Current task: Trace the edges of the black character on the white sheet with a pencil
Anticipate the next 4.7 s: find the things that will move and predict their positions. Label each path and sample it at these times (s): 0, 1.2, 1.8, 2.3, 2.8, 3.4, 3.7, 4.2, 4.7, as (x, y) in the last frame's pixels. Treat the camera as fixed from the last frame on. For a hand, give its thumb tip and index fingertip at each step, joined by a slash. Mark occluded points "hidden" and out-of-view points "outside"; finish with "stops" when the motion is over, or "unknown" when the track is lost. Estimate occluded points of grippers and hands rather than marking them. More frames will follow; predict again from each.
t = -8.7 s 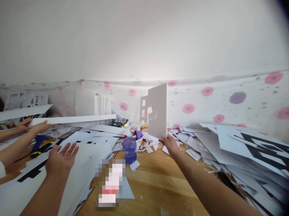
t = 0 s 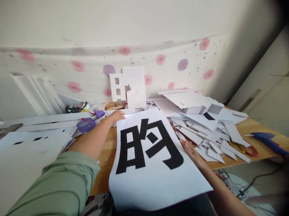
white sheet with black character: (149, 150) (148, 153) (145, 147) (145, 147) (146, 149) (145, 146) (144, 147) (140, 149) (143, 151)
left hand: (126, 109)/(126, 108) (136, 198)/(136, 168) (141, 210)/(141, 172) (130, 185)/(145, 174) (138, 200)/(142, 169) (131, 184)/(143, 167) (131, 183)/(143, 167) (126, 187)/(139, 175) (135, 188)/(145, 178)
right hand: (183, 140)/(175, 144) (173, 151)/(174, 143) (165, 198)/(157, 165) (165, 193)/(155, 165) (144, 199)/(141, 169) (173, 176)/(161, 164) (179, 174)/(166, 161) (176, 176)/(163, 166) (179, 179)/(166, 169)

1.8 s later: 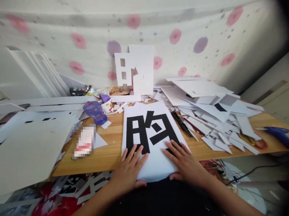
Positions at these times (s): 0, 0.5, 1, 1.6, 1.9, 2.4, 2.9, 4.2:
left hand: (146, 186)/(147, 155) (136, 165)/(151, 157) (144, 177)/(147, 152) (138, 164)/(148, 150) (137, 163)/(148, 151) (133, 167)/(145, 157) (141, 168)/(151, 160) (138, 159)/(139, 143)
right hand: (169, 178)/(163, 150) (169, 174)/(161, 150) (150, 177)/(147, 152) (177, 160)/(166, 149) (183, 159)/(172, 147) (181, 161)/(169, 151) (183, 163)/(171, 154) (162, 183)/(155, 155)

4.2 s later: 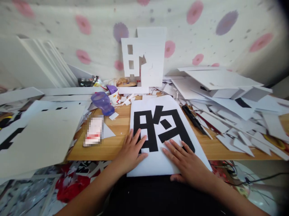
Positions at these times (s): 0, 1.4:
left hand: (145, 152)/(146, 136) (143, 166)/(154, 149)
right hand: (169, 177)/(163, 149) (168, 167)/(159, 149)

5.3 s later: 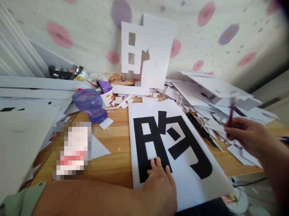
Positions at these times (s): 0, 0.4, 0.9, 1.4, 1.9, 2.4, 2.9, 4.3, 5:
red pencil: (231, 115) (151, 118) (153, 124) (152, 123) (153, 122) (149, 118) (149, 116) (149, 112) (150, 111)
left hand: (166, 181)/(168, 168) (170, 178)/(168, 168) (165, 179)/(168, 170) (171, 177)/(168, 168) (171, 176)/(167, 169) (168, 177)/(165, 167) (166, 179)/(166, 168) (166, 173)/(163, 165) (167, 172)/(164, 165)
right hand: (221, 128)/(224, 127) (134, 131)/(140, 130) (134, 133)/(145, 134) (134, 134)/(145, 134) (135, 131)/(144, 132) (134, 129)/(143, 129) (133, 126)/(142, 126) (134, 119)/(142, 121) (135, 117)/(142, 119)

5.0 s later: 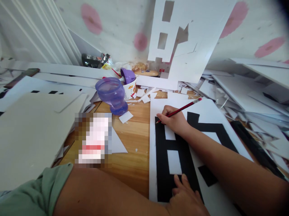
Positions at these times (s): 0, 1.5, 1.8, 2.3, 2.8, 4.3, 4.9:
red pencil: (179, 110) (181, 108) (183, 107) (178, 109) (178, 110) (194, 107) (198, 106)
right hand: (158, 115)/(166, 119) (158, 109)/(166, 113) (165, 107)/(168, 109) (163, 110)/(169, 113) (163, 111)/(169, 113) (177, 112)/(182, 113) (182, 111)/(187, 112)

